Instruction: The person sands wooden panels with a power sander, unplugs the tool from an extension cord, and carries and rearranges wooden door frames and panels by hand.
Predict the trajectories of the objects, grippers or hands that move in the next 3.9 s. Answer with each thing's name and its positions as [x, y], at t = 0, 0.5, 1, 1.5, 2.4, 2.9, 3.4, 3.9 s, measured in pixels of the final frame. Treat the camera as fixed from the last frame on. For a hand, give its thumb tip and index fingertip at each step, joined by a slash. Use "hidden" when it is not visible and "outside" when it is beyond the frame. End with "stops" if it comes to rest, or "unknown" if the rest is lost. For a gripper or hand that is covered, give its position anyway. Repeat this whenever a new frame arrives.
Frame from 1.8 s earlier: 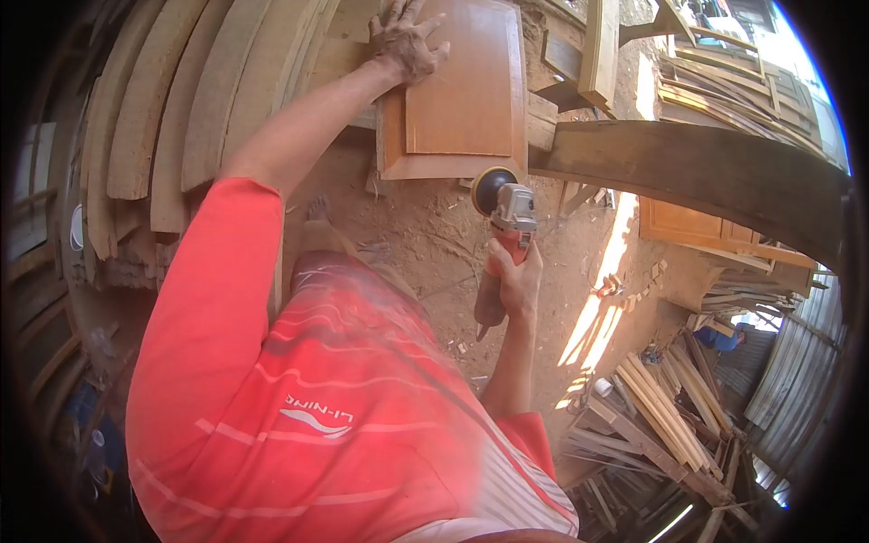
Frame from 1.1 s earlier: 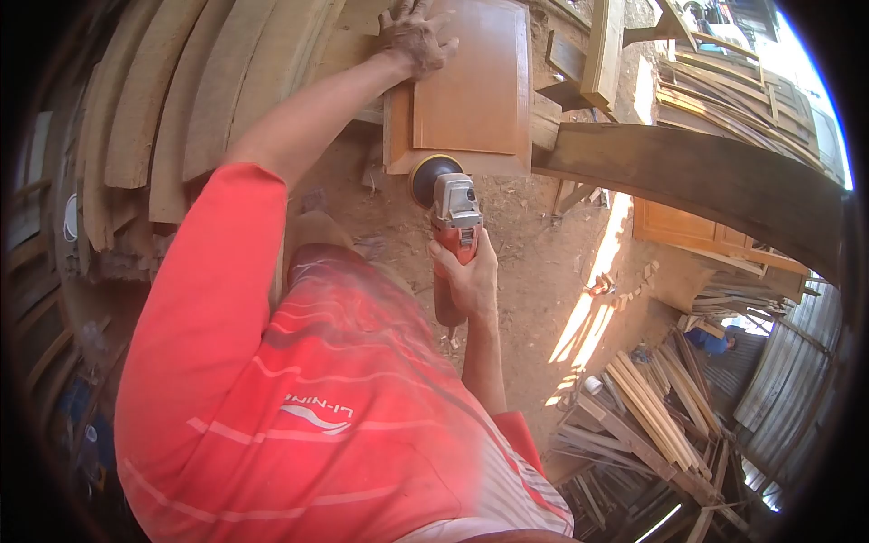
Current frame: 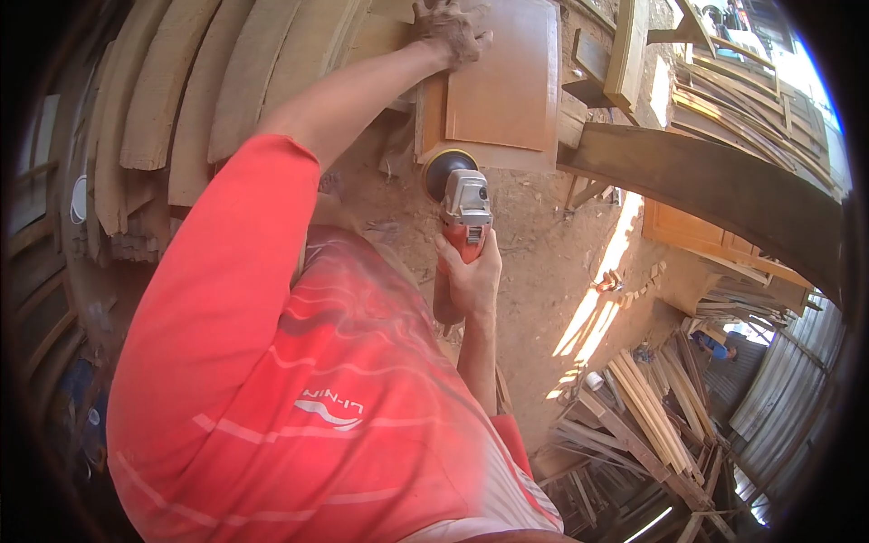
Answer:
orange and silver power sander: [464, 227] [465, 224] [462, 220] [466, 221] [471, 222] [453, 226] [470, 221] [501, 218]
right hand: [443, 239]/[465, 229] [440, 238]/[460, 226] [443, 232]/[462, 224] [444, 231]/[463, 224] [445, 231]/[464, 224] [437, 239]/[459, 228] [455, 234]/[473, 225] [484, 229]/[498, 220]

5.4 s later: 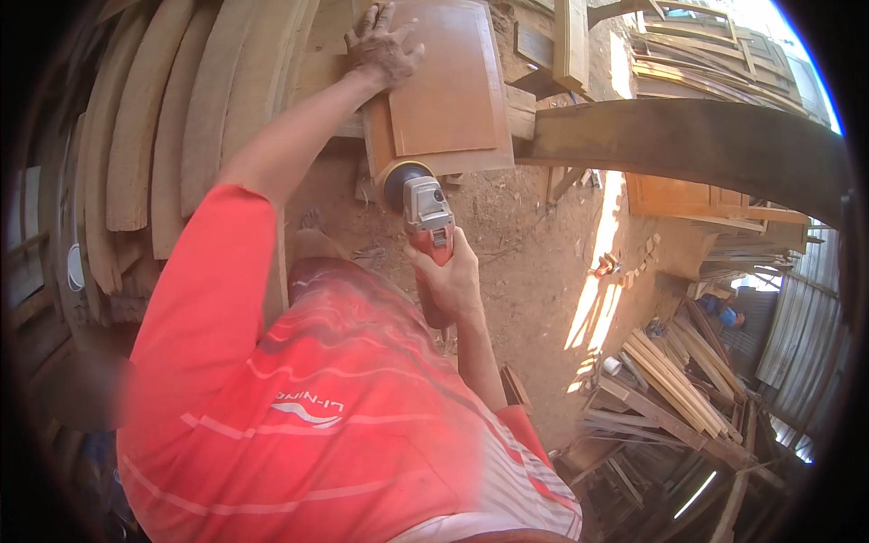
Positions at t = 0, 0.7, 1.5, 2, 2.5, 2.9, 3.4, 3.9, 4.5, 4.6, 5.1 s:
orange and silver power sander: [429, 231] [422, 231] [494, 221] [432, 221] [510, 214] [483, 215] [434, 223] [469, 222] [527, 238] [522, 247] [540, 304]
right hand: [417, 248]/[435, 232] [411, 250]/[431, 234] [478, 226]/[488, 218] [418, 241]/[438, 227] [496, 217]/[503, 210] [473, 227]/[483, 214] [427, 243]/[445, 222] [455, 238]/[468, 223] [518, 244]/[524, 234] [513, 255]/[519, 245] [533, 307]/[541, 297]

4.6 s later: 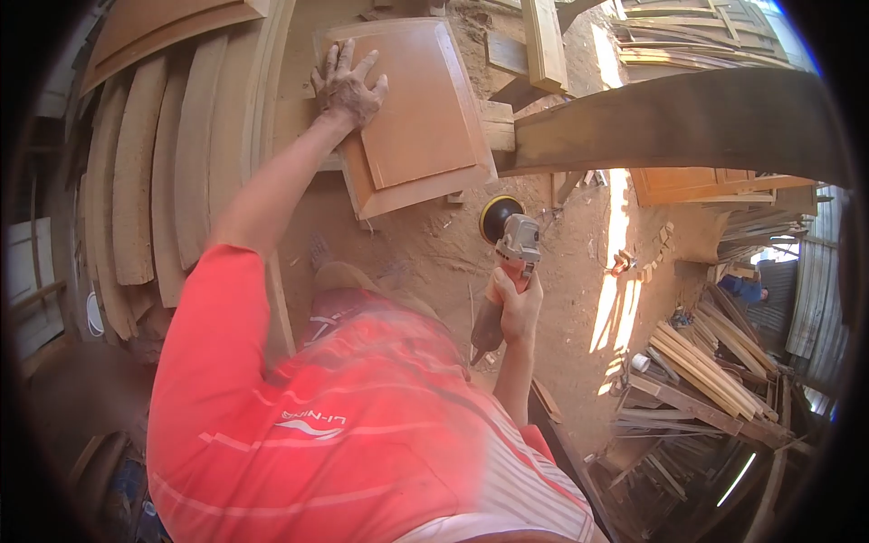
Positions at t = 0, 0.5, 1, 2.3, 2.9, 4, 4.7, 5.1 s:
orange and silver power sander: [511, 263] [540, 318] [552, 339] [562, 326] [559, 349] [440, 264] [416, 250] [458, 244]
raised wooden cabinet panel: [405, 113] [408, 109] [409, 114] [431, 79] [427, 103] [426, 109] stops
left hand: [383, 80]/[375, 52] [465, 69]/[438, 19] [475, 70]/[459, 16] outside/[375, 9] [371, 53]/[338, 54] [404, 82]/[359, 46] stops
right hand: [501, 274]/[508, 261] [531, 321]/[540, 310] [546, 339]/[553, 330] [550, 334]/[560, 326] [545, 352]/[554, 343] [422, 285]/[442, 266] [407, 272]/[430, 252] [440, 263]/[457, 247]

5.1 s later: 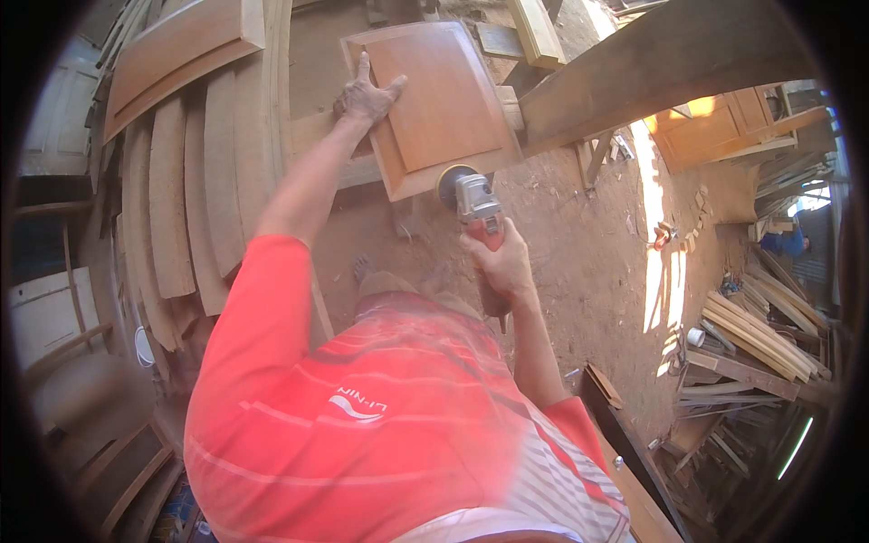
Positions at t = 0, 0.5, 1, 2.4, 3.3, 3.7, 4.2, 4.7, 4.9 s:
orange and silver power sander: [481, 221] [502, 218] [463, 221] [520, 215] [529, 215] [528, 217] [535, 216] [525, 222] [464, 227]
right hand: [465, 242]/[481, 226] [490, 230]/[499, 216] [451, 240]/[467, 226] [507, 223]/[515, 216] [513, 219]/[521, 211] [515, 223]/[521, 216] [521, 219]/[528, 210] [512, 227]/[519, 219] [453, 245]/[470, 230]

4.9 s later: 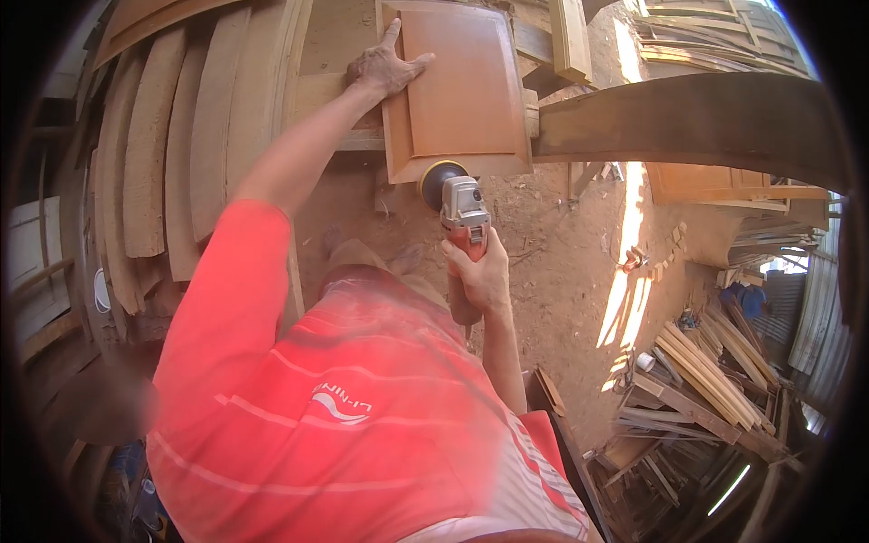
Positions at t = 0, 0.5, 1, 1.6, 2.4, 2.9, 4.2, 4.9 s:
orange and silver power sander: [463, 228] [431, 232] [441, 234] [444, 234] [443, 224] [438, 225] [453, 224] [485, 224]
right hand: [449, 245]/[467, 231] [415, 251]/[441, 236] [420, 252]/[444, 241] [424, 250]/[447, 239] [424, 242]/[445, 233] [420, 241]/[443, 235] [444, 238]/[464, 226] [470, 235]/[486, 229]

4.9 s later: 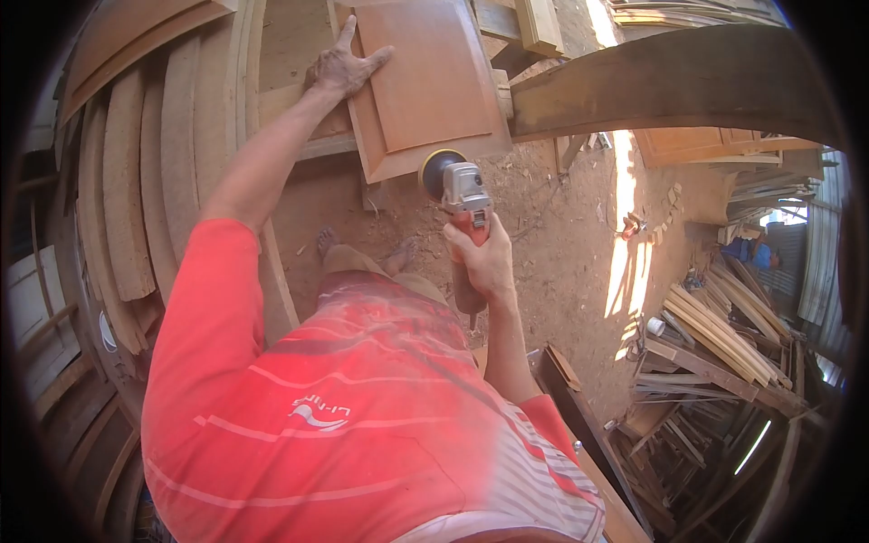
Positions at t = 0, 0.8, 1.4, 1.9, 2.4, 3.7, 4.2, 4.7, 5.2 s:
orange and silver power sander: [466, 216] [416, 220] [497, 215] [515, 219] [476, 217] [484, 218] [501, 217] [400, 223] [497, 221]
right hand: [451, 229]/[467, 219] [400, 240]/[427, 222] [475, 222]/[488, 219] [498, 223]/[507, 219] [459, 229]/[475, 222] [466, 220]/[478, 215] [481, 220]/[493, 214] [387, 244]/[414, 225] [484, 222]/[493, 215]

